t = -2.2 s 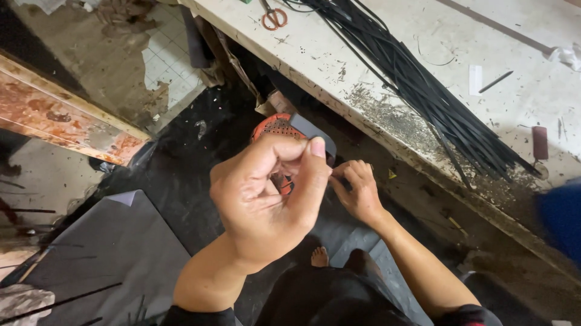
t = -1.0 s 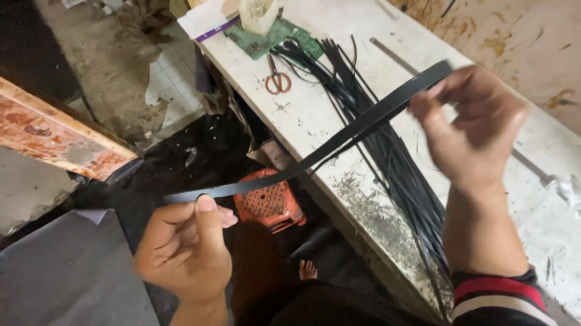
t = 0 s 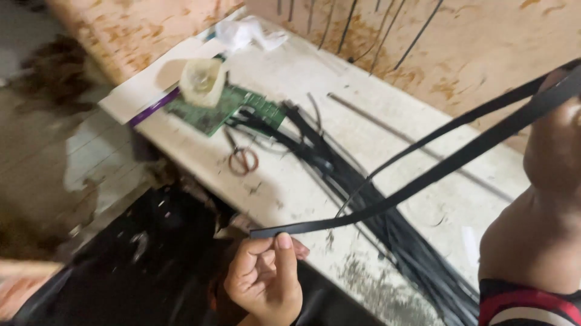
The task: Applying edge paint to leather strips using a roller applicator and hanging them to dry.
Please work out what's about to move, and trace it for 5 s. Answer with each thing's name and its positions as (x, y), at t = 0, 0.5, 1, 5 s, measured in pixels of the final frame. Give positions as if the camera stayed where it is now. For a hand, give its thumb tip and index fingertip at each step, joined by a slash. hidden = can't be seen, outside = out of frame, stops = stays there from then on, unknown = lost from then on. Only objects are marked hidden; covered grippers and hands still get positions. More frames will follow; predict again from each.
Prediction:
black leather strip: (481, 143) outside outside hidden
left hand: (284, 236)/(283, 246) outside unknown
right hand: (562, 87)/(555, 94) outside outside unknown

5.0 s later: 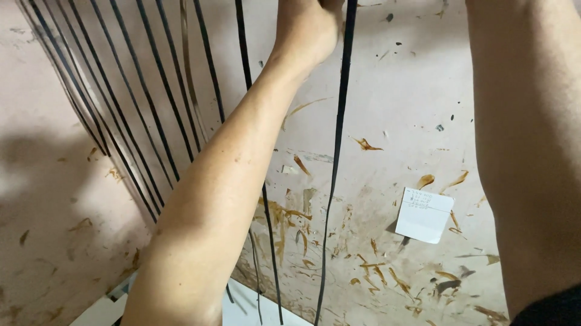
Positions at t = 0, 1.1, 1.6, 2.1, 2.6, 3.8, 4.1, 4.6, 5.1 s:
black leather strip: hidden (320, 98) (304, 96) (308, 103) (308, 172) (308, 172) (308, 172) hidden hidden

